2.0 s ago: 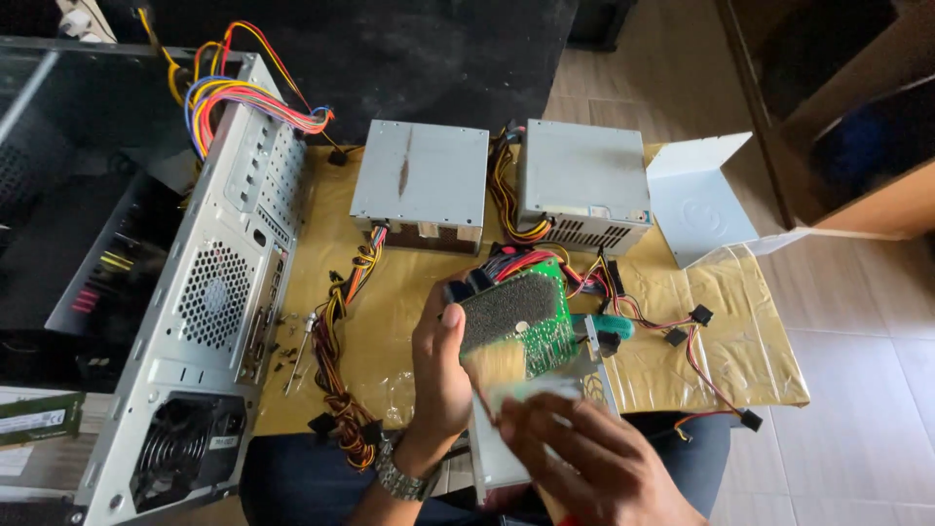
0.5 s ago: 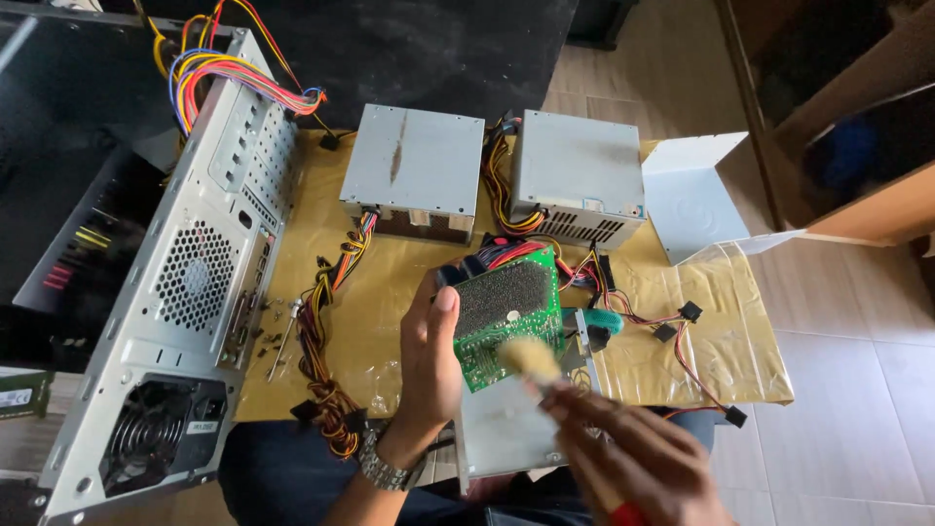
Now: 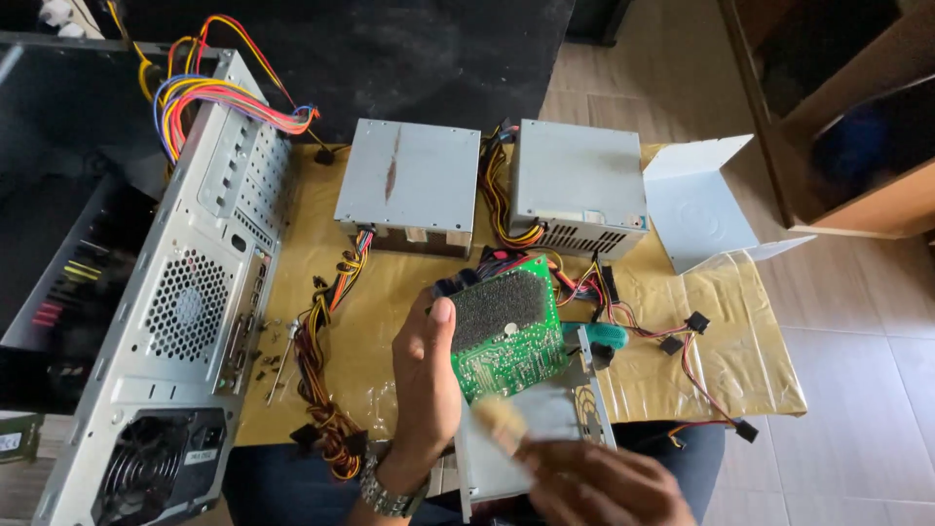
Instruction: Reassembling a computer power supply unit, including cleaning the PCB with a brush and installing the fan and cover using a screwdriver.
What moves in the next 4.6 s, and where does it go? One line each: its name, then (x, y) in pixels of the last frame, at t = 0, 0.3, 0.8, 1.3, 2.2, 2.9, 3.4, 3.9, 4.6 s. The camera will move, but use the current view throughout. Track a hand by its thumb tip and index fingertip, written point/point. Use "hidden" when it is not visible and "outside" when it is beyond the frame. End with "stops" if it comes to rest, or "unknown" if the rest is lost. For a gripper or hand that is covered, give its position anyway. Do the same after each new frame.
paintbrush with red-tipped wooden handle: (538, 465) (578, 434) (517, 458) (613, 373) (659, 371) (539, 427) (518, 450) (543, 453) (519, 480)
left hand: (444, 305)/(471, 316) (446, 311)/(476, 294) (432, 312)/(476, 283) (423, 309)/(476, 293) (421, 317)/(468, 307) (421, 321)/(475, 292) (417, 334)/(474, 290) (465, 317)/(478, 298) (453, 313)/(470, 312)
right hand: (538, 490)/(530, 459) (542, 460)/(541, 447) (506, 488)/(506, 459) (553, 377)/(554, 345) (603, 344)/(612, 333) (523, 437)/(524, 404) (502, 458)/(496, 430) (534, 476)/(518, 451) (519, 491)/(496, 447)

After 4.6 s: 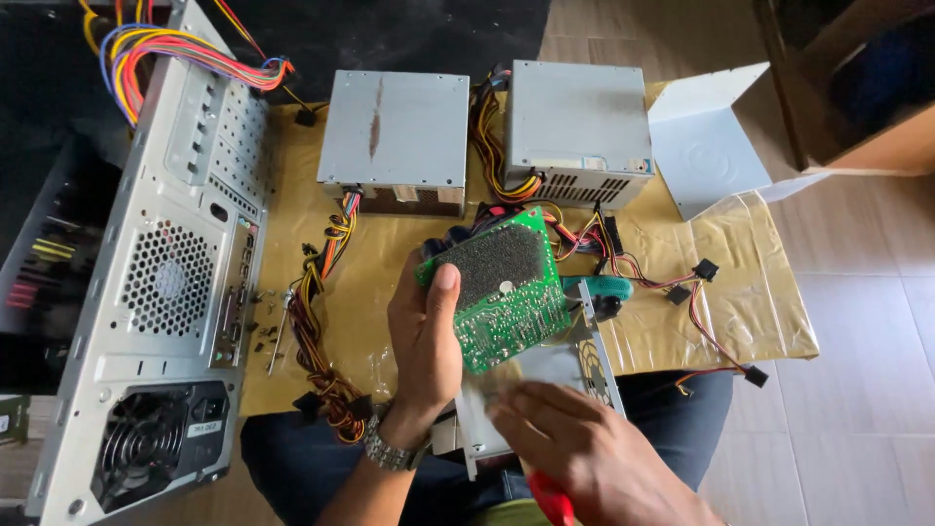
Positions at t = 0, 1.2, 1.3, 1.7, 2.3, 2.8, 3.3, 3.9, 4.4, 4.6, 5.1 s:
paintbrush with red-tipped wooden handle: (526, 441) (546, 404) (535, 424) (523, 432) (547, 402) (552, 432) (531, 504) (534, 448) (550, 437) (542, 460) (525, 465)
power supply circuit board: (501, 289) (511, 272) (512, 273) (511, 270) (509, 270) (506, 283) (506, 285) (505, 287) (509, 282) stops
left hand: (449, 274)/(467, 273) (461, 241)/(484, 247) (461, 241)/(484, 249) (457, 240)/(481, 249) (458, 251)/(481, 254) (455, 268)/(475, 269) (458, 270)/(473, 278) (458, 271)/(474, 263) stops
right hand: (526, 451)/(501, 409) (527, 407)/(526, 368) (528, 411)/(528, 373) (511, 435)/(506, 409) (543, 412)/(542, 360) (547, 457)/(547, 404) (522, 512)/(512, 460) (517, 463)/(513, 427) (525, 443)/(523, 412) (511, 458)/(519, 423) (532, 480)/(520, 417)

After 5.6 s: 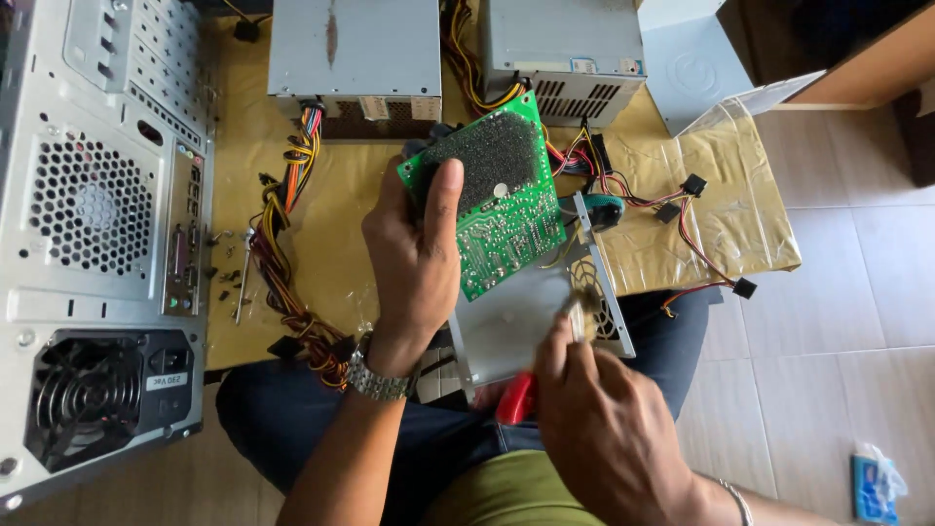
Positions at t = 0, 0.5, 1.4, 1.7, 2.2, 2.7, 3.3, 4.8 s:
paintbrush with red-tipped wooden handle: (555, 354) (568, 365) (661, 235) stops
power supply circuit board: (489, 194) (489, 197) (512, 239) (518, 232) (521, 234) (526, 242) (525, 249) (542, 323)
metal power supply base with fan grille: (529, 310) (529, 310) (529, 310) (529, 310) (529, 310) (526, 314) (506, 321) (539, 312)
left hand: (454, 175)/(454, 166) (455, 177)/(453, 165) (516, 245)/(493, 189) (520, 244)/(498, 174) (531, 249)/(501, 180) (543, 254)/(514, 186) (544, 259)/(517, 193) (546, 383)/(544, 369)
right hand: (550, 373)/(562, 323) (566, 378)/(577, 343) (666, 275)/(655, 213) (680, 273)/(661, 209) (639, 334)/(666, 306) (534, 380)/(550, 320) (522, 378)/(561, 329) (630, 303)/(634, 302)

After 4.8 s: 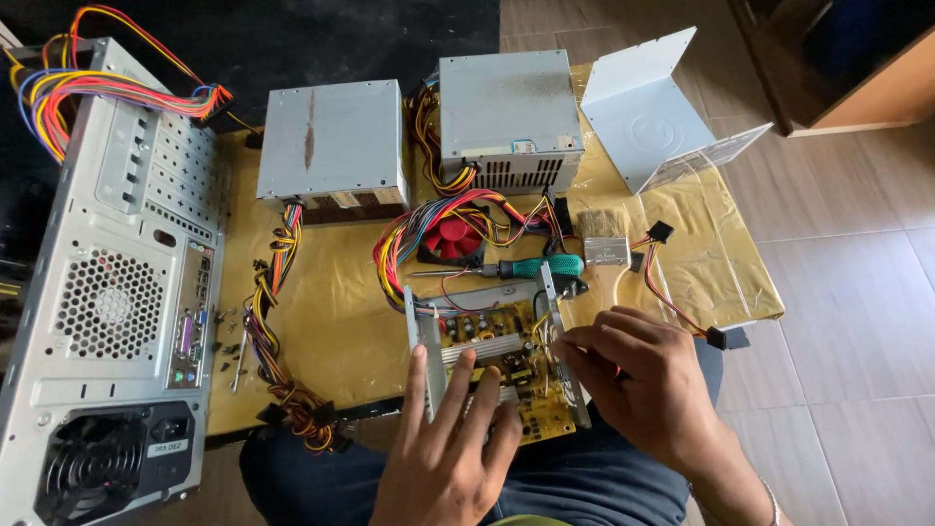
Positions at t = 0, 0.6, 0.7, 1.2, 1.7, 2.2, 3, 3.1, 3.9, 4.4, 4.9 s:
paintbrush with red-tipped wooden handle: (606, 278) (606, 278) (606, 278) (606, 278) (606, 278) (606, 278) (611, 275) (611, 275) (672, 383) (592, 399) (567, 417)
power supply circuit board: (500, 373) (494, 359) (497, 363) (481, 359) (479, 358) (468, 359) (430, 345) (430, 345) (416, 347) (408, 355) (399, 355)
metal power supply base with fan grille: (497, 362) (494, 354) (494, 358) (490, 355) (496, 354) (486, 353) (443, 349) (446, 349) (428, 353) (419, 357) (409, 359)
left hand: (504, 431)/(500, 417) (507, 424)/(507, 414) (505, 424)/(505, 414) (486, 425)/(482, 415) (492, 429)/(490, 405) (466, 428)/(469, 411) (479, 449)/(457, 408) (491, 451)/(474, 416) (489, 429)/(470, 391) (485, 437)/(465, 395) (477, 447)/(466, 410)
right hand: (561, 350)/(565, 349) (576, 359)/(580, 333) (574, 366)/(572, 341) (562, 374)/(567, 347) (510, 451)/(514, 445) (551, 439)/(563, 409) (601, 363)/(591, 342) (601, 364)/(595, 345) (629, 352)/(634, 331) (503, 400)/(500, 378) (482, 432)/(472, 401)

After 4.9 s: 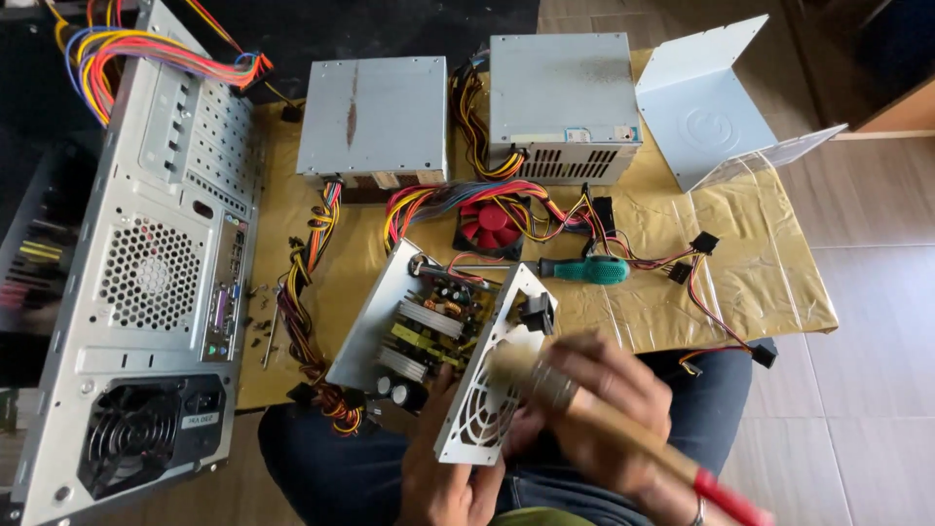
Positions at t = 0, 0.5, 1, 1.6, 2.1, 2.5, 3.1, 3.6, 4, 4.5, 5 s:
paintbrush with red-tipped wooden handle: (614, 427) (604, 465) (521, 493) (548, 497) (544, 519) (638, 458) (616, 426) (405, 456) (460, 274) (431, 392) (435, 391)
power supply circuit board: (432, 345) (435, 354) (434, 353) (448, 368) (453, 364) (461, 367) (447, 369) (463, 321) (439, 371) (455, 372) (454, 364)
metal power supply base with fan grille: (444, 351) (451, 357) (450, 359) (454, 376) (461, 374) (473, 376) (468, 368) (484, 335) (464, 375) (476, 370) (478, 362)
left hand: (505, 444)/(498, 407) (507, 441)/(489, 405) (495, 450)/(461, 396) (508, 435)/(503, 412) (510, 456)/(515, 426) (530, 450)/(526, 435) (526, 501)/(475, 475) (416, 422)/(391, 409) (408, 414)/(391, 401) (474, 425)/(398, 372) (470, 418)/(400, 371)
right hand: (524, 434)/(515, 402) (542, 432)/(541, 410) (517, 466)/(522, 448) (517, 478)/(525, 460) (529, 483)/(531, 471) (572, 422)/(580, 400) (518, 395)/(522, 380) (397, 416)/(375, 407) (429, 303)/(422, 306) (440, 412)/(427, 408) (432, 400)/(429, 399)

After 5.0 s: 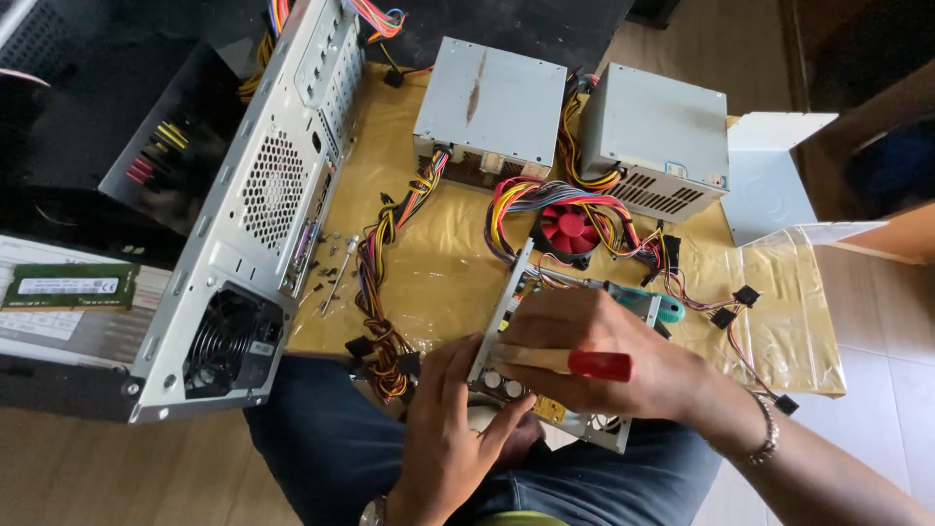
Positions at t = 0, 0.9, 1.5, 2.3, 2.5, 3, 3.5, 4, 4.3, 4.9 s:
paintbrush with red-tipped wooden handle: (552, 359) (581, 313) (565, 294) (808, 315) (824, 318) (791, 293) (754, 306) stops
power supply circuit board: (538, 345) (537, 346) (538, 346) (551, 336) (559, 342) (589, 344) (571, 345) (518, 320) (553, 290) (553, 290)
metal power supply base with fan grille: (561, 348) (562, 349) (557, 347) (563, 347) (559, 353) (569, 361) (554, 365) (495, 342) (506, 327) (488, 328)
small red and black cooling fan: (567, 231) (567, 231) (567, 231) (567, 231) (567, 231) (567, 231) (567, 231) (567, 231) (567, 231) (570, 263)
left hand: (532, 400)/(483, 339) (531, 400)/(484, 341) (530, 400)/(481, 342) (529, 400)/(488, 344) (525, 404)/(485, 345) (541, 426)/(499, 368) (467, 365)/(461, 342) (423, 296)/(404, 270) (479, 385)/(455, 334) (522, 418)/(517, 406)
right hand: (522, 371)/(523, 369) (542, 333)/(545, 333) (536, 321)/(540, 313) (713, 311)/(705, 296) (758, 334)/(809, 283) (757, 299)/(814, 269) (744, 320)/(766, 298) (744, 325)/(773, 301) (746, 328)/(754, 311) (592, 281)/(602, 279)

